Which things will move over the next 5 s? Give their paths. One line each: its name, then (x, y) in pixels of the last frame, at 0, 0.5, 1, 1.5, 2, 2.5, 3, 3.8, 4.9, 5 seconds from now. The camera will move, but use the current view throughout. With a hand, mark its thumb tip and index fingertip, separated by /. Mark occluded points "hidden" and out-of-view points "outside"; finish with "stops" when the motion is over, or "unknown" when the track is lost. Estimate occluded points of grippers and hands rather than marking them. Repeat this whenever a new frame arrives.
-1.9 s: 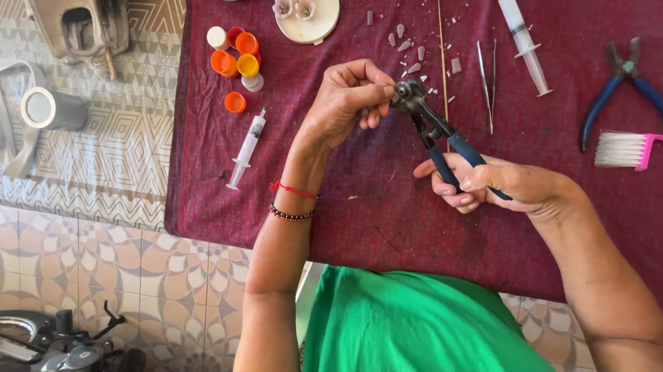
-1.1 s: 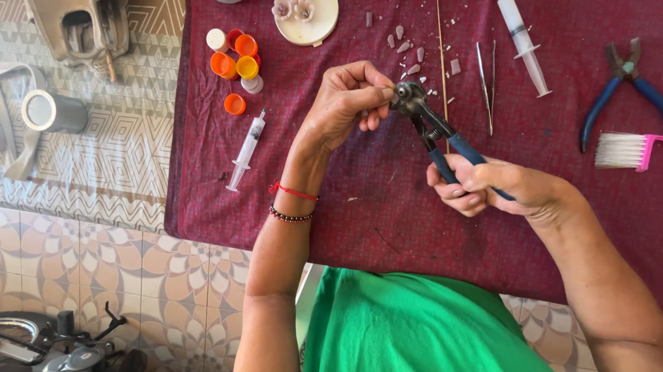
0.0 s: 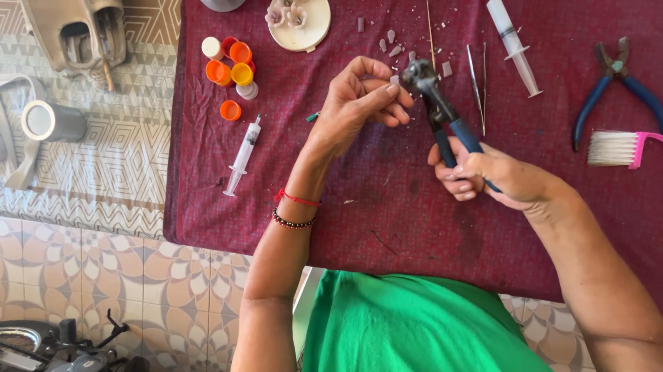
blue-handled wheeled nippers: (442, 112) (434, 122) (434, 122) (433, 124) (432, 125) (439, 111) (429, 121) (428, 121) stops
right hand: (454, 166)/(433, 165) (448, 177)/(425, 172) (451, 182)/(419, 171) (450, 181)/(417, 170) (444, 183)/(431, 177) (460, 168)/(437, 165) (454, 183)/(411, 172) (448, 183)/(412, 178) (438, 188)/(419, 180) (440, 189)/(419, 179)

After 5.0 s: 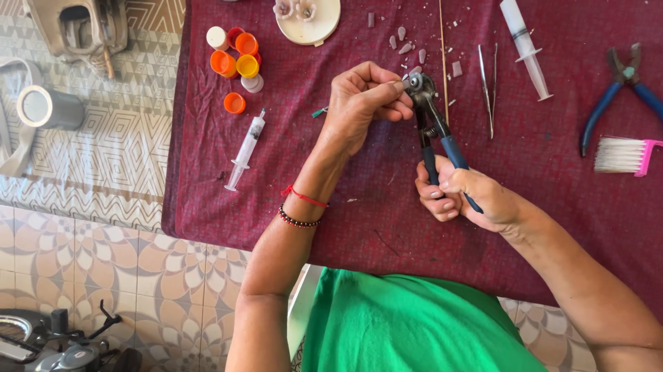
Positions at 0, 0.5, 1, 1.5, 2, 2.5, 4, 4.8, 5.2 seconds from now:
small mauve glass piece: (405, 82) (405, 83) (405, 81) (405, 83) (404, 83) (405, 84) (405, 83) (397, 89) (395, 96)
left hand: (404, 86)/(397, 86) (405, 85)/(396, 87) (403, 84)/(393, 86) (404, 84)/(394, 85) (404, 84)/(394, 87) (404, 86)/(394, 87) (402, 87)/(396, 86) (391, 87)/(385, 85) (391, 97)/(385, 93)
right hand: (446, 190)/(424, 180) (444, 190)/(413, 179) (437, 184)/(427, 183) (444, 191)/(412, 179) (442, 192)/(421, 184) (440, 193)/(415, 184) (442, 194)/(421, 183) (454, 194)/(417, 185) (461, 196)/(414, 189)

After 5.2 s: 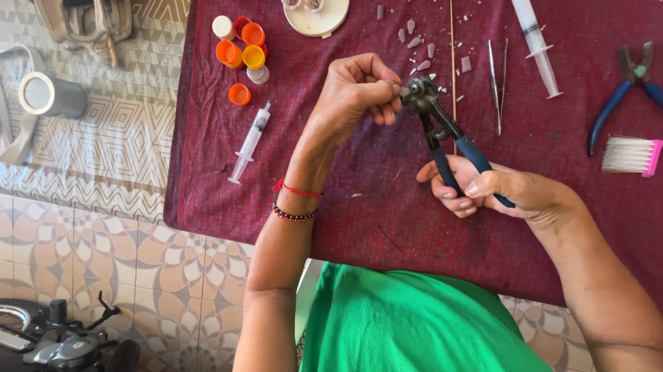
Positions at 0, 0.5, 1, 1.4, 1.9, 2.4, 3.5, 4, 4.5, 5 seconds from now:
blue-handled wheeled nippers: (440, 126) (440, 130) (440, 128) (439, 128) (438, 127) (437, 125) (458, 107) stops
small mauve glass piece: (404, 91) (402, 97) (403, 97) (402, 97) (402, 94) (401, 92) (409, 77) (403, 71) (408, 76) (399, 62)
left hand: (399, 92)/(393, 87) (399, 97)/(391, 93) (399, 97)/(391, 95) (398, 96)/(390, 94) (398, 96)/(391, 92) (399, 92)/(390, 90) (403, 75)/(403, 70) (399, 69)/(389, 70) (409, 77)/(399, 77) (402, 70)/(401, 63)
right hand: (468, 194)/(420, 185) (474, 196)/(419, 183) (473, 196)/(422, 185) (471, 196)/(418, 183) (467, 193)/(421, 187) (459, 189)/(430, 186) (476, 170)/(449, 163) (475, 171)/(449, 159) (473, 169)/(450, 159) (469, 167)/(448, 156)

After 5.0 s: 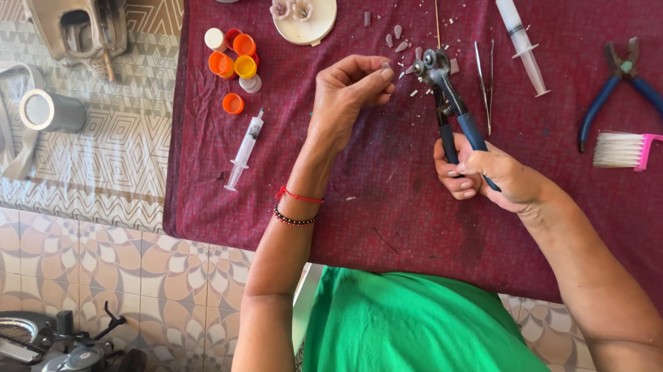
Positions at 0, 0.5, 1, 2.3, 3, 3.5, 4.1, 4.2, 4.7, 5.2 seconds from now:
blue-handled wheeled nippers: (450, 106) (437, 115) (435, 122) (447, 108) (442, 113) (435, 123) stops
small mauve glass piece: (386, 66) (401, 82) (400, 86) (396, 79) (395, 77) (397, 88) stops
left hand: (390, 73)/(388, 67) (401, 85)/(398, 77) (401, 90)/(397, 84) (398, 85)/(397, 76) (390, 80)/(401, 65) (392, 86)/(392, 81) (393, 88)/(394, 85) stops
right hand: (459, 167)/(440, 157) (450, 174)/(427, 167) (450, 182)/(421, 166) (459, 166)/(444, 159) (456, 174)/(443, 166) (455, 183)/(423, 173) (457, 182)/(424, 171) (458, 181)/(423, 170) stops

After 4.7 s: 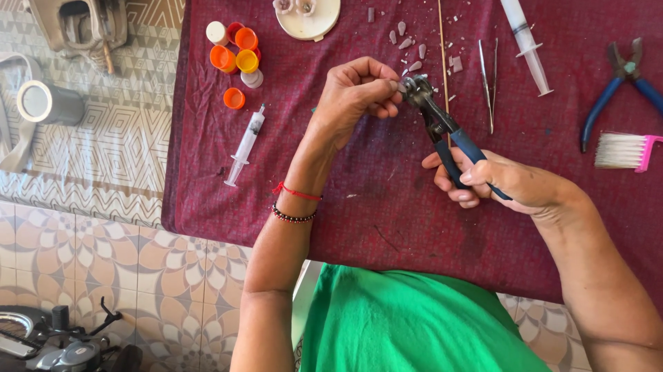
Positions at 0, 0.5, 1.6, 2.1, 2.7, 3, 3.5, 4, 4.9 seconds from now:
right hand: (463, 178)/(426, 167) (465, 182)/(427, 167) (470, 175)/(432, 163) (468, 177)/(430, 165) (466, 180)/(429, 167) (469, 181)/(430, 167) (471, 177)/(430, 165) (461, 179)/(432, 171) (464, 179)/(448, 172)

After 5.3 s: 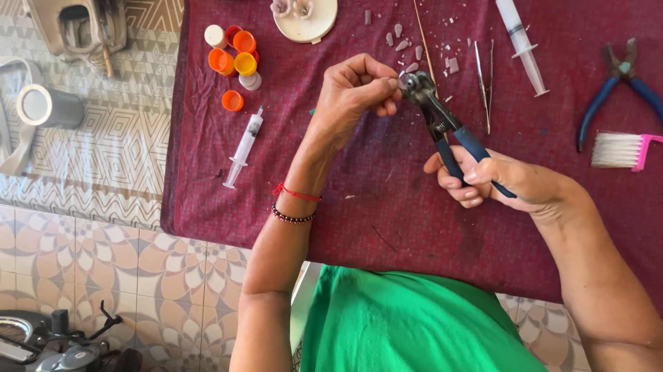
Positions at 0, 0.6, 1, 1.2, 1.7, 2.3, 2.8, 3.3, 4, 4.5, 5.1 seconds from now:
blue-handled wheeled nippers: (441, 120) (439, 120) (439, 121) (439, 120) (438, 121) (453, 105) (450, 109) (450, 108) (450, 107) (440, 117) (439, 118)
small mauve glass piece: (401, 84) (401, 84) (401, 83) (401, 83) (398, 82) (400, 70) (396, 67) (394, 61) (403, 71) (405, 82) (404, 83)
left hand: (394, 81)/(390, 80) (396, 81)/(391, 81) (395, 81)/(392, 80) (395, 82)/(392, 80) (393, 80)/(390, 79) (393, 71)/(395, 65) (392, 72)/(391, 64) (393, 69)/(399, 50) (398, 75)/(403, 68) (400, 84)/(397, 83) (400, 83)/(395, 83)
right hand: (468, 180)/(427, 174) (468, 183)/(423, 166) (466, 183)/(424, 170) (461, 182)/(426, 173) (449, 181)/(430, 173) (475, 163)/(440, 158) (467, 169)/(437, 161) (469, 169)/(436, 161) (469, 170)/(434, 161) (464, 180)/(423, 170) (461, 180)/(423, 171)

